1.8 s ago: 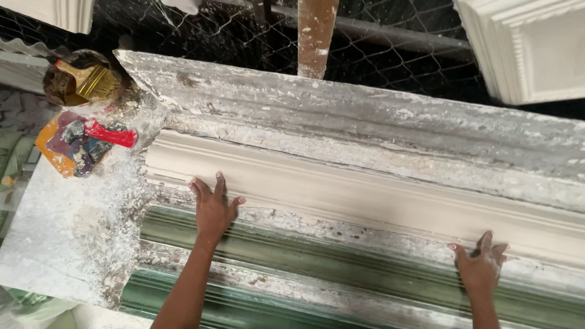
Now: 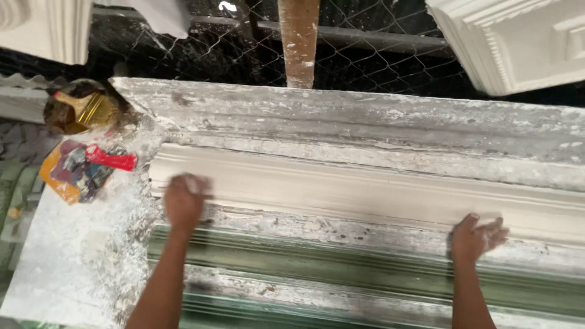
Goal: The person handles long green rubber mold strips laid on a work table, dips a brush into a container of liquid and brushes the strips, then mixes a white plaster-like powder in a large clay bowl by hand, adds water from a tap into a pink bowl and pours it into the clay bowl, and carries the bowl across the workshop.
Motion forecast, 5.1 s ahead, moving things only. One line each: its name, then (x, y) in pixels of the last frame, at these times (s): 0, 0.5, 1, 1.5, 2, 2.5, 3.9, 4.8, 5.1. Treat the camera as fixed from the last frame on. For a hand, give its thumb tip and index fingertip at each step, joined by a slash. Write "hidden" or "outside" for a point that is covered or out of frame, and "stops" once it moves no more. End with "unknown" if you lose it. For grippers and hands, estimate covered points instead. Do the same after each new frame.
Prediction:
long white plaster cornice: (366, 194) (424, 204) (421, 194) (384, 182) (304, 174) stops
right hand: (468, 209)/(495, 211) (472, 210)/(504, 220) (498, 196)/(534, 207) (429, 198)/(455, 188) (309, 208)/(313, 209) (235, 243)/(241, 240) (230, 278)/(234, 272) (201, 260)/(206, 252) (163, 256)/(171, 247)

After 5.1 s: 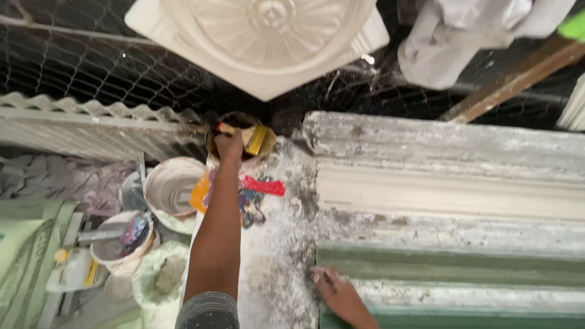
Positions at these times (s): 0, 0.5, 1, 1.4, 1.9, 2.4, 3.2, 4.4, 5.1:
wooden-handled paintbrush: (249, 137) (223, 125) (229, 135) (224, 136) (319, 223) outside outside outside outside
left hand: (243, 117)/(231, 123) (235, 126)/(227, 122) (235, 140)/(233, 130) (234, 141)/(231, 129) (309, 222)/(308, 210) outside outside outside outside
right hand: (317, 278)/(316, 269) (329, 259)/(323, 255) (334, 260)/(330, 255) (347, 267)/(343, 261) (410, 310)/(403, 305) outside outside outside outside

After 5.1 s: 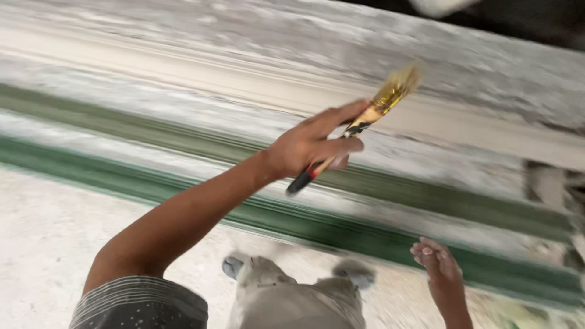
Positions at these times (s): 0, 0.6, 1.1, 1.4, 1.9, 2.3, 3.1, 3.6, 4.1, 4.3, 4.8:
wooden-handled paintbrush: (358, 125) (77, 86) outside outside outside outside (54, 181) (204, 206) (357, 250) (402, 264) (545, 303)
left hand: (338, 156)/(351, 146) (79, 115)/(75, 103) outside outside outside outside (43, 184)/(60, 179) (194, 215)/(195, 199) (349, 260)/(345, 244) (394, 272)/(387, 258) (537, 311)/(531, 298)
right hand: (426, 249)/(419, 240) (204, 179)/(207, 176) (80, 140)/(86, 139) outside/(7, 133) (13, 183)/(36, 184) (40, 183)/(72, 194) (45, 204)/(66, 197) (142, 255)/(154, 248) (277, 275)/(285, 269) (324, 285)/(331, 280) (476, 310)/(480, 309)

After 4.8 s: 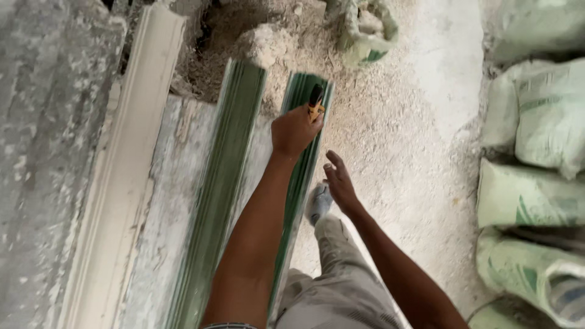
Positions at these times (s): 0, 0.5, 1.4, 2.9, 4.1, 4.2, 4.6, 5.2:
wooden-handled paintbrush: (315, 105) (304, 30) (234, 291) outside outside outside outside (254, 252)
left hand: (322, 116)/(311, 114) (316, 31)/(311, 33) (239, 292)/(226, 282) outside outside outside outside (263, 249)/(252, 242)
right hand: (325, 164)/(327, 150) (314, 144)/(313, 130) (290, 204)/(281, 194) outside outside outside outside (333, 272)/(328, 263)

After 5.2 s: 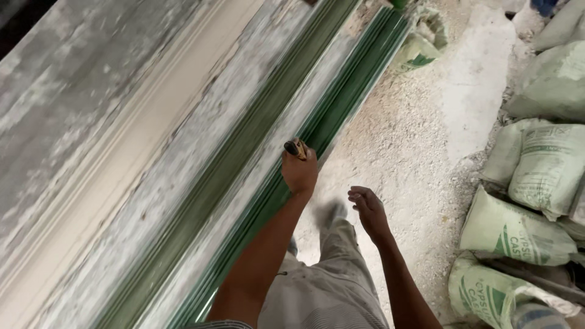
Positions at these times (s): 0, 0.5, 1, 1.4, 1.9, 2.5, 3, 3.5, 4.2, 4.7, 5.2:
wooden-handled paintbrush: (297, 149) (381, 41) (346, 12) (286, 98) (177, 228) outside outside outside outside outside (178, 197)
left hand: (307, 147)/(298, 141) (385, 36)/(374, 32) (351, 4)/outside (291, 99)/(276, 83) (184, 230)/(162, 225) outside outside outside outside (82, 328)/(85, 315) (188, 196)/(186, 192)
right hand: (356, 195)/(351, 189) (383, 98)/(380, 97) (415, 58)/(411, 55) (354, 56)/(347, 54) (247, 180)/(244, 179) outside outside outside outside outside (267, 262)/(262, 257)

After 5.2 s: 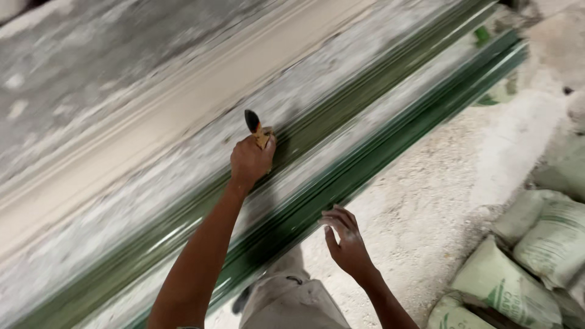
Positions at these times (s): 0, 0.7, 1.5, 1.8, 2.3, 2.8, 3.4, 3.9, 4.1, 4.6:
wooden-handled paintbrush: (261, 134) (400, 36) (463, 21) (403, 58) (233, 163) (80, 265) outside outside outside outside
left hand: (273, 137)/(267, 133) (416, 38)/(404, 42) (472, 17)/(464, 11) (411, 57)/(401, 46) (241, 161)/(225, 160) (88, 265)/(83, 274) outside outside outside outside
right hand: (329, 228)/(324, 221) (448, 84)/(453, 72) (450, 78)/(450, 69) (441, 77)/(440, 71) (310, 152)/(306, 142) (171, 243)/(165, 237) outside outside outside outside

